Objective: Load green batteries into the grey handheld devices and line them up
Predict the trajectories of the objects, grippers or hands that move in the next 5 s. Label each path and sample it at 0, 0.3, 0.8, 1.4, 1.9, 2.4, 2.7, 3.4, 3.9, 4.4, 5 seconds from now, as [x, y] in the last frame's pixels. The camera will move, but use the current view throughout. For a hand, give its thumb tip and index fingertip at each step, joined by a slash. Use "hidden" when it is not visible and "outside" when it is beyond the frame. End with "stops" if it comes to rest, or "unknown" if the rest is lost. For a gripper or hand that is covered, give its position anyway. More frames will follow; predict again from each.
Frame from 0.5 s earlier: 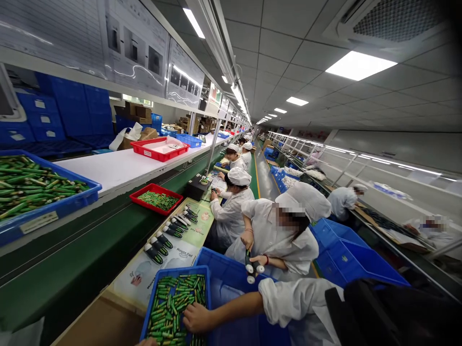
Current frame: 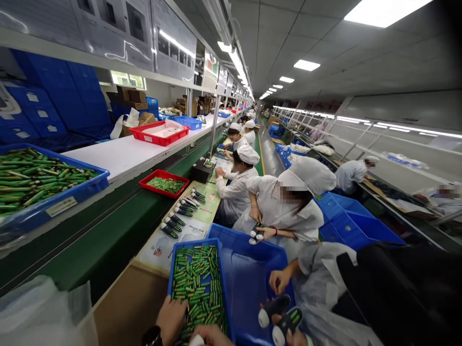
bunch of grey handheld devices: [196, 341] outside [218, 293] [226, 293] [220, 302] [217, 299] [220, 296] [223, 292] [221, 293] [216, 294] [210, 326]
green battery: hidden hidden [177, 280] [205, 293] [206, 305] [205, 303] [206, 302] [209, 297] [205, 298] [203, 300] hidden
left hand: [183, 318]/[187, 305] [184, 311]/[186, 310] [181, 288]/[180, 281] [204, 303]/[210, 294] [208, 311]/[212, 307] [195, 316]/[208, 308] [198, 309]/[208, 298] [204, 306]/[212, 298] [204, 301]/[202, 288] [201, 303]/[203, 299] [182, 274]/[185, 278]
right hand: [213, 332]/[215, 333] [205, 318]/[208, 326] [236, 277]/[235, 273] [243, 279]/[244, 273] [239, 283]/[240, 277] [233, 279]/[233, 273] [235, 277]/[236, 271] [237, 274]/[238, 268] [237, 277]/[238, 271] [234, 282]/[238, 273] [227, 301]/[228, 292]

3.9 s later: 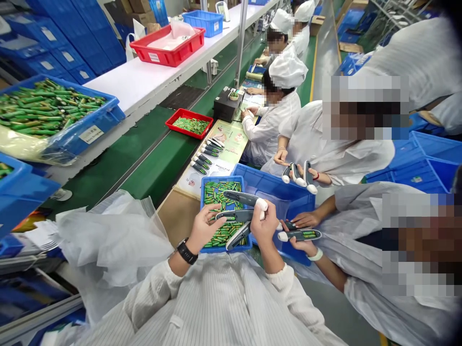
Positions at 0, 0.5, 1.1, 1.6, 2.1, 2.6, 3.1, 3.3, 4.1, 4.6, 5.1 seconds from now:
bunch of grey handheld devices: [241, 215] [237, 216] [231, 233] [226, 229] [224, 227] [229, 228] [239, 231] [241, 229] [244, 226] [243, 222] [245, 227]
green battery: hidden hidden hidden [202, 214] [214, 228] [216, 229] hidden hidden hidden hidden hidden
green battery: hidden hidden hidden hidden hidden hidden hidden [212, 202] [229, 207] [231, 208] hidden
left hand: [226, 218]/[225, 210] [223, 219]/[226, 217] [211, 199]/[214, 202] [202, 213]/[205, 211] [211, 231]/[220, 228] [214, 223]/[219, 215] [213, 206]/[215, 206] [217, 203]/[217, 202] [226, 215]/[229, 210] [231, 212]/[229, 209] [221, 215]/[219, 213]
right hand: [258, 206]/[259, 202] [254, 210]/[258, 203] [246, 222]/[248, 216] [240, 214]/[242, 211] [234, 212]/[236, 208] [239, 213]/[241, 209] [252, 218]/[255, 215] [256, 215]/[258, 214] [262, 209]/[260, 210] [261, 208]/[259, 207] [262, 215]/[262, 213]

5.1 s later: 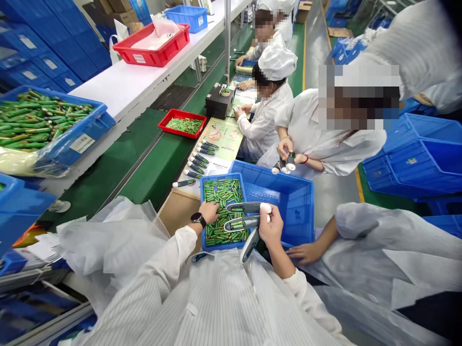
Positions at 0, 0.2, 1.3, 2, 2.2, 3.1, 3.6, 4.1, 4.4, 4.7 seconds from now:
bunch of grey handheld devices: [246, 222] [245, 224] [238, 217] [237, 215] [236, 216] [237, 218] [236, 221] [239, 226] [245, 223] [251, 220]
left hand: [222, 213]/[220, 211] [222, 212]/[220, 212] [226, 208]/[231, 203] [220, 209]/[229, 199] [221, 210]/[232, 201] [224, 214]/[232, 207] [230, 210]/[230, 210] [229, 206]/[232, 204] [222, 201]/[223, 199] [224, 201]/[225, 197]
right hand: [262, 209]/[262, 207] [260, 211]/[261, 209] [249, 198]/[249, 199] [249, 198]/[250, 201] [248, 199]/[249, 202] [247, 201]/[249, 205] [247, 205]/[248, 208] [251, 209]/[252, 212] [257, 209]/[259, 212] [266, 207]/[266, 209]

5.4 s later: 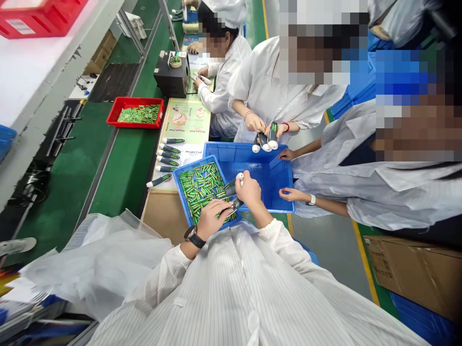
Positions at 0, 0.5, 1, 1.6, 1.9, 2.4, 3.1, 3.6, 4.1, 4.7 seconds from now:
bunch of grey handheld devices: [231, 198] [232, 196] [227, 198] [225, 200] [226, 200] [223, 201] [225, 203] [216, 181] [178, 157] [162, 189]
small blue tray of batteries: [206, 192] [206, 192] [206, 192] [206, 192] [206, 192] [206, 192] [206, 192] [213, 201] [182, 223] [183, 236]
green battery: hidden hidden hidden hidden [215, 210] [225, 218] hidden hidden hidden hidden
left hand: [231, 212]/[234, 206] [231, 214]/[234, 211] [228, 212]/[223, 202] [207, 205]/[207, 204] [214, 214]/[215, 205] [224, 223]/[229, 216] [210, 216]/[208, 210] [190, 212]/[191, 204] [163, 242]/[163, 236] [164, 256]/[159, 255]
right hand: [238, 178]/[243, 178] [243, 176]/[247, 176] [237, 178]/[241, 177] [237, 181]/[241, 180] [237, 182]/[241, 180] [234, 185]/[238, 183] [232, 186]/[233, 184] [216, 162]/[217, 161] [173, 141]/[177, 140] [151, 193]/[149, 193]

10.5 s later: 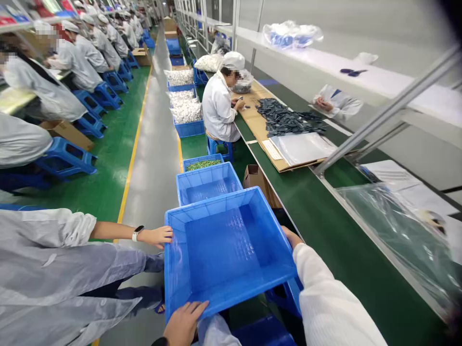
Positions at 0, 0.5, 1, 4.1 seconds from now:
right hand: [274, 224]/[273, 228] [273, 227]/[275, 229] [315, 193]/[312, 193] unknown

